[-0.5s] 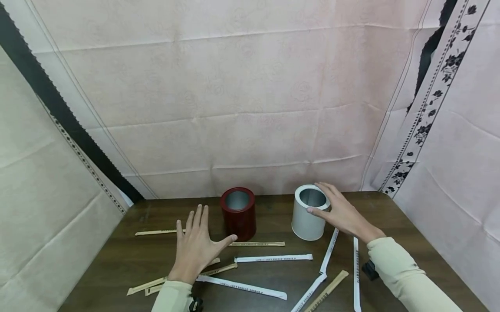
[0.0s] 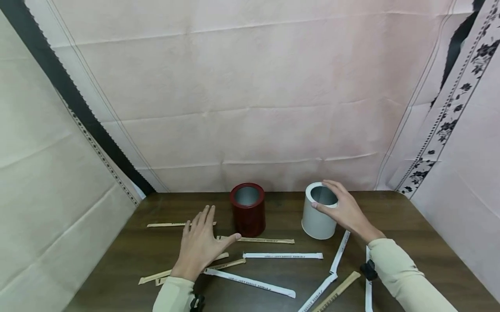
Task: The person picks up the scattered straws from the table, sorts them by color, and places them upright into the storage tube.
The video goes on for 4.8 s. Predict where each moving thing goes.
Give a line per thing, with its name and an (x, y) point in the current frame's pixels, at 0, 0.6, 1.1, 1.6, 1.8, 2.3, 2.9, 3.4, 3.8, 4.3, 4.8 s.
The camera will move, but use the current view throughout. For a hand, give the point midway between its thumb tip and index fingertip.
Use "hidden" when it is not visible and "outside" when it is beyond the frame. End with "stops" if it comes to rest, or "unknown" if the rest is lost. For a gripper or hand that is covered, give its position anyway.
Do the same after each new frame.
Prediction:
brown paper-wrapped straw: (178, 270) (178, 270) (191, 262) (191, 261) (191, 261) (201, 248) (232, 227) (250, 210) (263, 198) (277, 187) (297, 166)
left hand: (223, 220) (201, 247) (196, 262) unknown

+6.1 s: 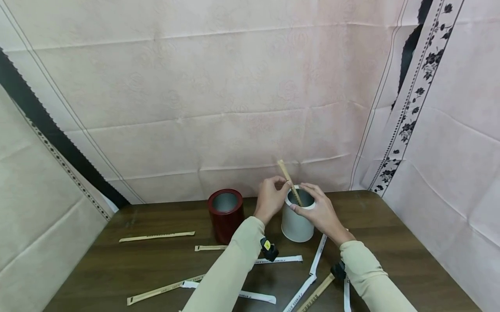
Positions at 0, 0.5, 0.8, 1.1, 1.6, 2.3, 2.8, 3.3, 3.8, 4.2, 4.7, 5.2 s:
brown paper-wrapped straw: (177, 285) (177, 285) (177, 285) (177, 285) (177, 285) (176, 283) (174, 280) (201, 251) (242, 205) (275, 156) (287, 175) (284, 191)
left hand: (289, 182) (278, 187) (257, 217) (213, 247) (189, 272) (197, 280) (193, 277) (211, 248) (252, 192) (273, 150) (284, 164) (283, 192)

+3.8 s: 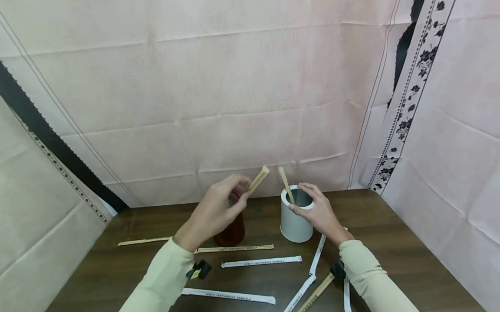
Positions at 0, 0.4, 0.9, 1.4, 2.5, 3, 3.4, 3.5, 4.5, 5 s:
brown paper-wrapped straw: (237, 204) (270, 155) (284, 174) (281, 190) stops
brown paper-wrapped straw: (155, 239) (155, 239) (155, 239) (155, 239) (155, 239) (157, 239) (158, 240) (157, 241) (163, 234) (186, 204)
left hand: (249, 192) (269, 149) (281, 164) (281, 191) (182, 215) (164, 239) (163, 240) (163, 239) (172, 223) (185, 192)

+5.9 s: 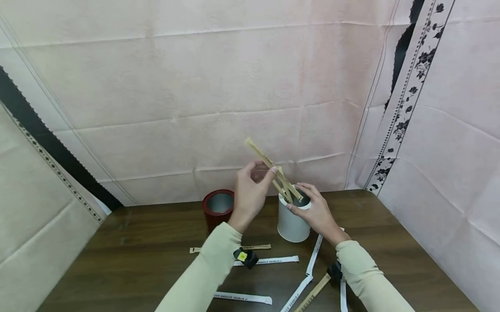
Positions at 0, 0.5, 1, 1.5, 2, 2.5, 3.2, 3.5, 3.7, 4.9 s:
brown paper-wrapped straw: (275, 169) (275, 190) hidden hidden hidden hidden hidden hidden hidden hidden
brown paper-wrapped straw: (244, 247) (244, 247) (244, 247) (244, 247) (227, 248) (226, 252) (247, 210) (266, 170) (279, 150) (302, 183)
left hand: (273, 166) (280, 194) (269, 198) (238, 241) (237, 251) (233, 250) (255, 205) (268, 168) (279, 148) (288, 178)

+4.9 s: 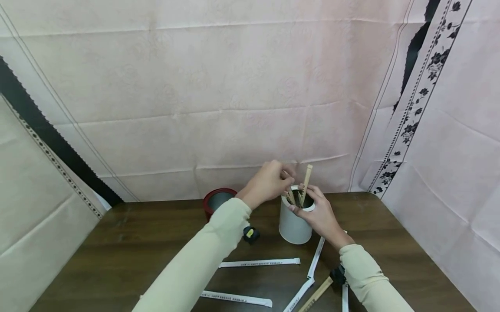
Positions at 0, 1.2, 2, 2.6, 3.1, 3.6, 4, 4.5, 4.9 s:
white paper-wrapped straw: (224, 296) (224, 296) (224, 298) (232, 258) (257, 201) (281, 157) (296, 162) (312, 180) (313, 193)
left hand: (293, 181) (231, 291) (228, 298) (237, 259) (259, 201) (281, 159) (297, 160) (305, 190) (295, 192)

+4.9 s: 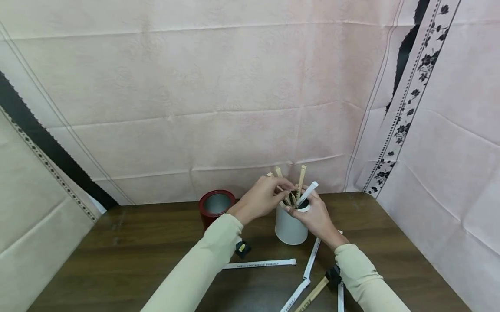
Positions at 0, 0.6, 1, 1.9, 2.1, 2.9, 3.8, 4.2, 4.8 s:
white paper-wrapped straw: (255, 263) (255, 263) (256, 264) (254, 263) (252, 247) (278, 156) (278, 190) (284, 201) (284, 201)
left hand: (290, 192) (255, 247) (258, 268) (257, 263) (258, 244) (277, 158) (278, 194) (274, 205) (262, 251)

